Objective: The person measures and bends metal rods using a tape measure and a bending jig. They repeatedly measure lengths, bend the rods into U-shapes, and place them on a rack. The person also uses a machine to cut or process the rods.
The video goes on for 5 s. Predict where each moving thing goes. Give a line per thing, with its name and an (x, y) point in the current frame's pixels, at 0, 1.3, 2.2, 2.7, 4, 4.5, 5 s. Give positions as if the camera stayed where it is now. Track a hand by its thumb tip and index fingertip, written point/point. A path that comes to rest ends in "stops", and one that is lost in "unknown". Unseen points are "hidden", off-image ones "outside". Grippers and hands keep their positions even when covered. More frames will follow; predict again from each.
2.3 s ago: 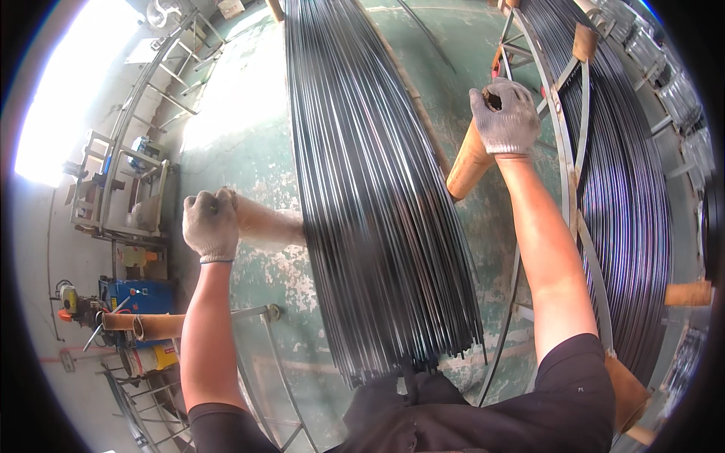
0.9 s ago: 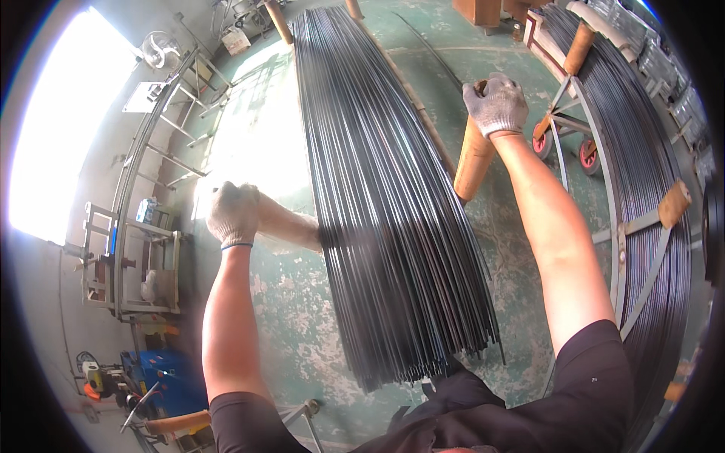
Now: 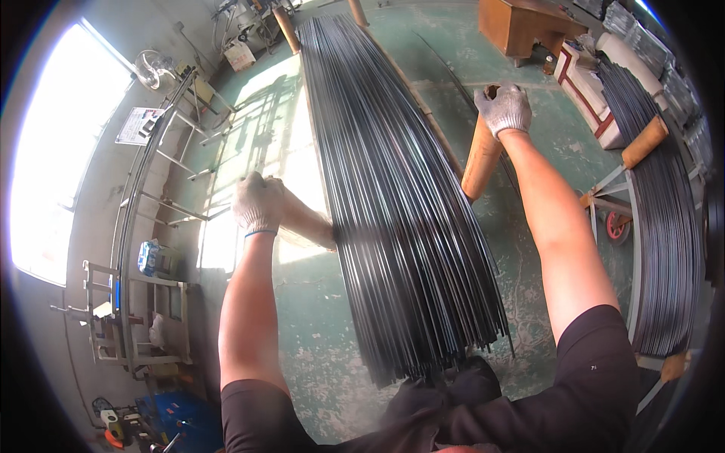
cart loaded with dark metal rods: (379, 164) (365, 87) (340, 38) stops
thin dark metal rod: hidden hidden hidden hidden (467, 129) (478, 88) (503, 33)
left hand: (270, 181)/(262, 184) (292, 47)/(285, 52) (392, 94)/(391, 94) (431, 95)/(432, 97) (450, 112)/(450, 111) (451, 123)/(449, 123) (503, 66)/(506, 76)
right hand: (480, 89)/(498, 89) (403, 2)/(414, 5) (442, 88)/(443, 89) (503, 146)/(503, 151) (494, 188)/(495, 190) (503, 129)/(502, 133) (508, 46)/(505, 48)

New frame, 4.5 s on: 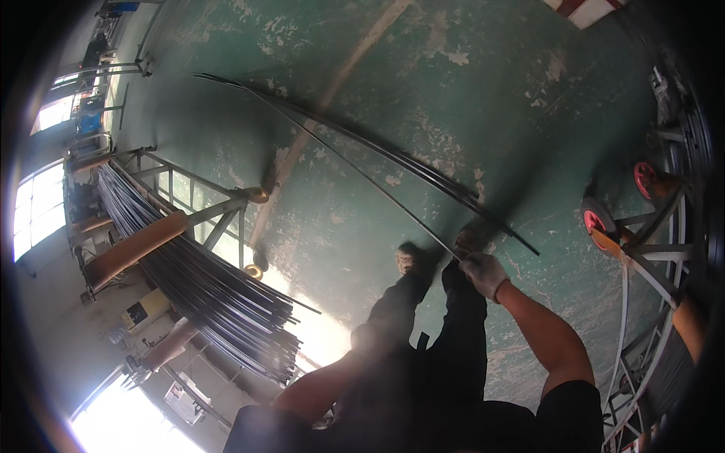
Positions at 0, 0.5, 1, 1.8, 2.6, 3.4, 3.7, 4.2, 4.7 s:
thin dark metal rod: (357, 172) (289, 149) (109, 304) (98, 166) outside hidden hidden hidden hidden
green and silver tape measure: hidden (403, 387) (348, 430) (324, 345) (203, 73) hidden hidden hidden hidden
left hand: (390, 337)/(386, 330) (416, 367)/(437, 350) (333, 428)/(368, 405) (302, 321)/(324, 293) (198, 48)/(215, 44) outside outside unknown
right hand: (462, 263)/(462, 266) (362, 214)/(363, 230) (105, 297)/(117, 310) (120, 196)/(135, 196) outside outside outside outside unknown

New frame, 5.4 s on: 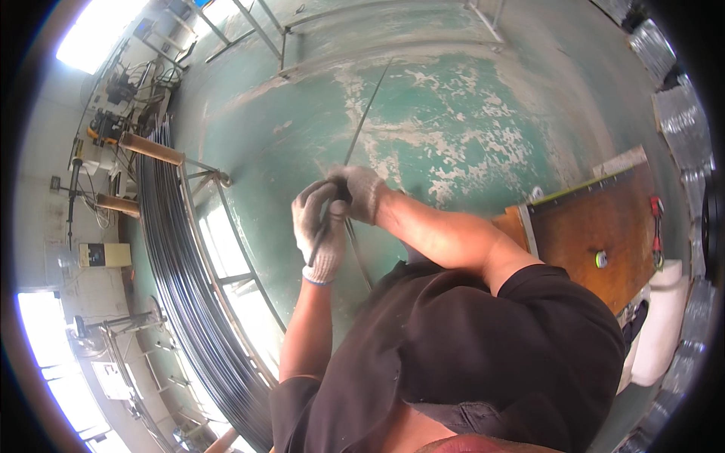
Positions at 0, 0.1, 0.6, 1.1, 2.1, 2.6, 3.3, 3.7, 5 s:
thin dark metal rod: (355, 142) (332, 133) (270, 97) (200, 64) (94, 69) (116, 73) (117, 102) (112, 111) (113, 113)
left hand: (342, 200)/(334, 188) (311, 184)/(308, 184) (126, 159)/(145, 162) (155, 106)/(164, 105) (89, 134)/(94, 126) (99, 134)/(102, 130) (117, 117)/(119, 115) (123, 122)/(124, 122) (130, 128)/(132, 129)
right hand: (327, 178)/(326, 187) (308, 163)/(306, 173) (315, 92)/(316, 91) (236, 26)/(233, 31) (101, 60)/(99, 60) (119, 60)/(119, 63) (118, 89)/(118, 91) (112, 99)/(112, 101) (114, 102)/(115, 104)

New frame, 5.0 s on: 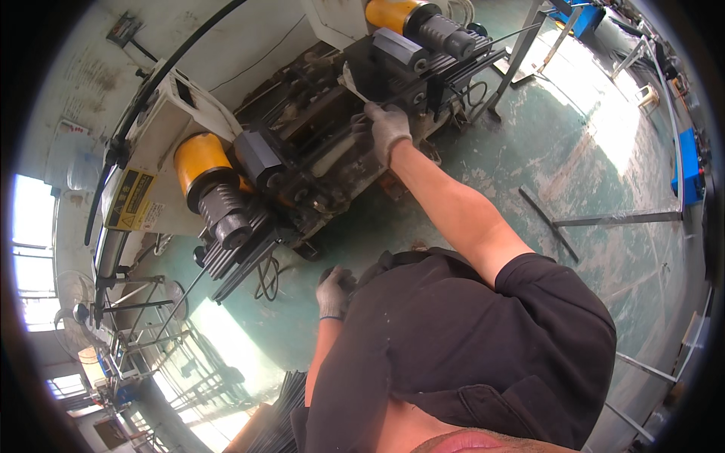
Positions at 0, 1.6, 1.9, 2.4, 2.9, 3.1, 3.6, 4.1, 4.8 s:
thin dark metal rod: (334, 145) (349, 145) (341, 136) (350, 136) (340, 145) (347, 141) (348, 143) (345, 134) (342, 130)
left hand: (337, 267)/(339, 265) (347, 267)/(348, 268) (342, 273)/(345, 273) (343, 268)/(345, 269) (340, 282)/(342, 283) (335, 284)/(338, 285) (328, 262)/(329, 263) (334, 299)/(333, 297) (340, 294)/(339, 294)
right hand: (368, 103)/(365, 109) (389, 100)/(384, 109) (370, 104)/(373, 114) (374, 106)/(378, 117) (379, 100)/(387, 115) (379, 103)/(387, 117) (376, 106)/(377, 125) (371, 96)/(368, 120) (368, 98)/(368, 122)

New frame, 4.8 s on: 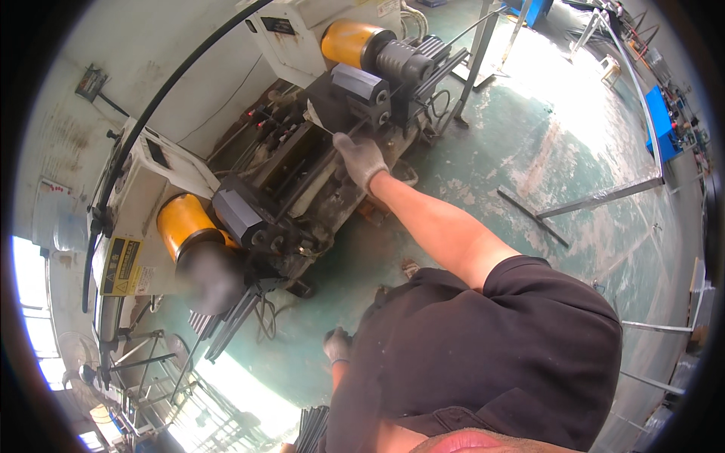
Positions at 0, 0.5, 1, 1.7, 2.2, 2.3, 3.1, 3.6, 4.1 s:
thin dark metal rod: (315, 172) (303, 183) (309, 179) (303, 191) (312, 173) (310, 171) (314, 185) (309, 189) (304, 200)
left hand: (340, 328)/(339, 328) (326, 331)/(323, 330) (223, 359)/(223, 357) (53, 290)/(59, 282) (67, 277)/(78, 277) (68, 276)/(81, 278) (74, 276)/(84, 278) (92, 297)/(93, 299) (97, 300)/(92, 303)
right hand: (335, 136)/(338, 160) (327, 138)/(341, 154) (341, 125)/(344, 136) (323, 139)/(330, 151) (329, 138)/(333, 149) (330, 139)/(333, 151) (332, 138)/(332, 154) (336, 139)/(340, 154) (337, 137)/(339, 150)

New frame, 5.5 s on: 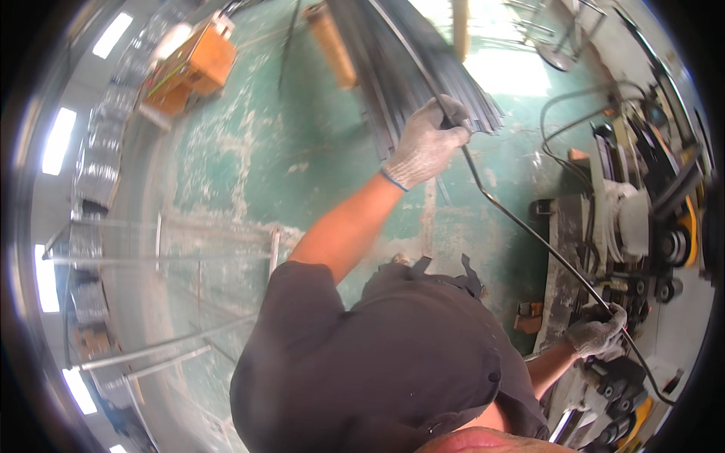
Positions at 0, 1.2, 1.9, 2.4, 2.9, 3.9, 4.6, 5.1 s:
thin dark metal rod: (555, 253) (235, 114) (196, 98) (176, 88) (172, 82) (147, 91) (144, 97) (152, 97)
left hand: (467, 132)/(464, 118) (180, 182)/(177, 183) (151, 143)/(152, 145) (142, 122)/(142, 123) (148, 103)/(149, 103) (134, 124)/(135, 125) (131, 125)/(131, 127) (138, 121)/(139, 123)
right hand: (619, 309)/(610, 304) (252, 50)/(255, 56) (226, 40)/(228, 47) (210, 37)/(211, 42) (206, 38)/(205, 43) (157, 57)/(158, 59) (152, 73)/(153, 72) (161, 72)/(162, 72)

